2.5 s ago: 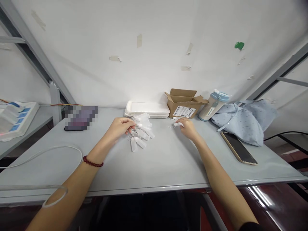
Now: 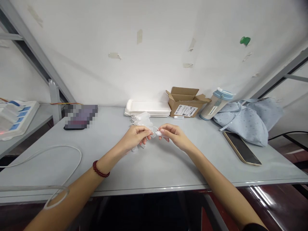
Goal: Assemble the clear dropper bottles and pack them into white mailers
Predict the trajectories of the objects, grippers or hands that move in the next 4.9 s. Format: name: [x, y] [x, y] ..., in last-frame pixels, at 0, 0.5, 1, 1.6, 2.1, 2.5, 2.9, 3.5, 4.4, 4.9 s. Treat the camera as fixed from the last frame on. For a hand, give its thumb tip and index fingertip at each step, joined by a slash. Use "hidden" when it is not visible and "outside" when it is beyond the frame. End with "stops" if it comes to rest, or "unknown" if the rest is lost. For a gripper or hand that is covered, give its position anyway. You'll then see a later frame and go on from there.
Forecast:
small clear dropper bottle: [160, 133] [160, 134] [160, 134] [158, 136] [157, 137] [159, 137] [161, 135] [157, 133] [143, 119] [144, 118]
left hand: [153, 131]/[153, 137] [153, 132]/[151, 138] [153, 132]/[152, 138] [153, 135]/[151, 140] [153, 137]/[150, 142] [154, 137]/[152, 142] [154, 133]/[155, 140] [152, 132]/[149, 137] [139, 119]/[138, 123] [138, 118]/[137, 122]
right hand: [161, 130]/[158, 133] [161, 130]/[158, 133] [161, 130]/[158, 134] [159, 132]/[158, 136] [157, 133]/[156, 138] [158, 131]/[157, 137] [160, 128]/[160, 133] [159, 131]/[159, 136] [180, 121]/[178, 116] [181, 122]/[180, 116]

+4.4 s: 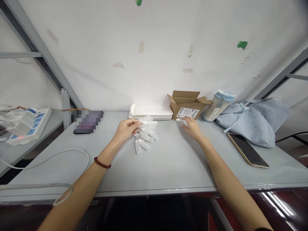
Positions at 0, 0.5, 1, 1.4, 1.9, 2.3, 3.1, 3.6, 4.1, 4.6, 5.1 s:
small clear dropper bottle: [181, 119] [181, 119] [181, 119] [180, 122] [164, 123] [162, 127] [161, 130] stops
left hand: [142, 123]/[141, 126] [141, 122]/[140, 125] [139, 123]/[138, 129] [140, 122]/[140, 124] [149, 127]/[149, 124] [151, 131]/[152, 130] [153, 130]/[153, 134] stops
right hand: [182, 124]/[180, 119] [183, 124]/[182, 118] [183, 124]/[181, 118] [181, 123]/[180, 122] [172, 123]/[169, 123] [169, 126]/[166, 129] [168, 127]/[165, 132] stops

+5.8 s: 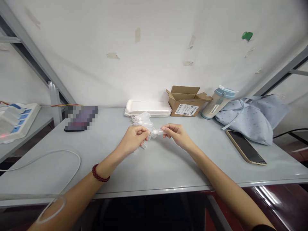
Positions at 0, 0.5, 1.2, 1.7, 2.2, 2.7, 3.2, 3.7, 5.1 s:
small clear dropper bottle: [158, 132] [158, 132] [160, 130] [158, 132] [158, 133] [159, 131] [164, 128] [157, 131] [141, 135]
left hand: [151, 132]/[149, 137] [151, 133]/[149, 138] [149, 129]/[150, 134] [151, 132]/[149, 136] [152, 133]/[149, 138] [153, 132]/[149, 137] [148, 127]/[146, 133] [147, 127]/[145, 133] [138, 134]/[134, 137]
right hand: [162, 128]/[161, 133] [162, 128]/[161, 133] [165, 125]/[164, 132] [162, 127]/[161, 134] [162, 128]/[161, 134] [164, 125]/[163, 131] [168, 122]/[167, 129] [164, 126]/[163, 132] [166, 125]/[166, 129]

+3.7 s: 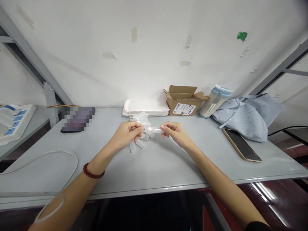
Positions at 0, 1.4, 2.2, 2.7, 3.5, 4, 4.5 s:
small clear dropper bottle: [154, 130] [139, 135] hidden hidden hidden hidden hidden
white bubble mailer: [146, 107] hidden [144, 106] [142, 105] [159, 121] [169, 129] [170, 131]
left hand: [145, 127]/[143, 132] [136, 134]/[132, 137] [129, 123]/[127, 128] [126, 112]/[126, 118] [142, 126]/[140, 128] [152, 131]/[148, 138] [153, 133]/[147, 140]
right hand: [161, 126]/[161, 132] [164, 125]/[164, 129] [159, 109]/[158, 111] [161, 109]/[158, 111] [156, 137]/[159, 112] [156, 143]/[155, 116] [157, 144]/[154, 117]

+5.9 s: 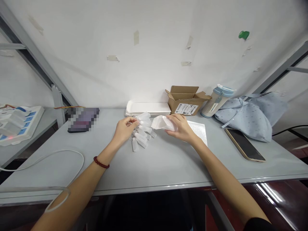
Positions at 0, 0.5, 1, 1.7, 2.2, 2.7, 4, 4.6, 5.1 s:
small clear dropper bottle: [143, 122] [152, 124] [156, 128] hidden hidden hidden hidden hidden hidden
small clear dropper bottle: hidden hidden hidden hidden hidden [144, 123] [155, 126] [157, 129] [157, 129]
left hand: [140, 121]/[138, 123] [146, 123]/[144, 123] [151, 129]/[150, 130] [136, 126]/[138, 124] [136, 126]/[140, 125] [135, 123]/[138, 123] [145, 126]/[148, 126] [149, 129]/[152, 128] [149, 128]/[149, 126]
right hand: [166, 130]/[165, 117] [165, 132]/[163, 118] [161, 135]/[160, 121] [165, 128]/[166, 115] [165, 129]/[165, 116] [166, 129]/[166, 116] [161, 134]/[160, 120] [161, 133]/[159, 123] [161, 134]/[159, 124]

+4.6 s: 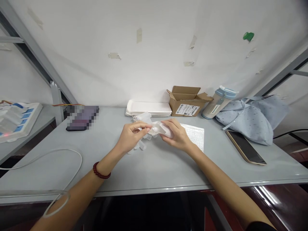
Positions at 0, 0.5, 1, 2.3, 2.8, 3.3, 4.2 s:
white bubble mailer: [178, 133] [177, 134] [177, 134] [172, 135] [170, 134] [168, 136] [178, 129]
left hand: [150, 129]/[153, 128] [150, 129]/[150, 126] [150, 129]/[150, 127] [156, 134]/[153, 133] [156, 133]/[152, 136] [156, 140]/[149, 139] [135, 118]/[134, 120]
right hand: [162, 134]/[160, 123] [162, 135]/[160, 124] [162, 135]/[160, 125] [158, 143]/[156, 121] [161, 138]/[157, 121] [157, 141]/[152, 126] [168, 132]/[165, 117]

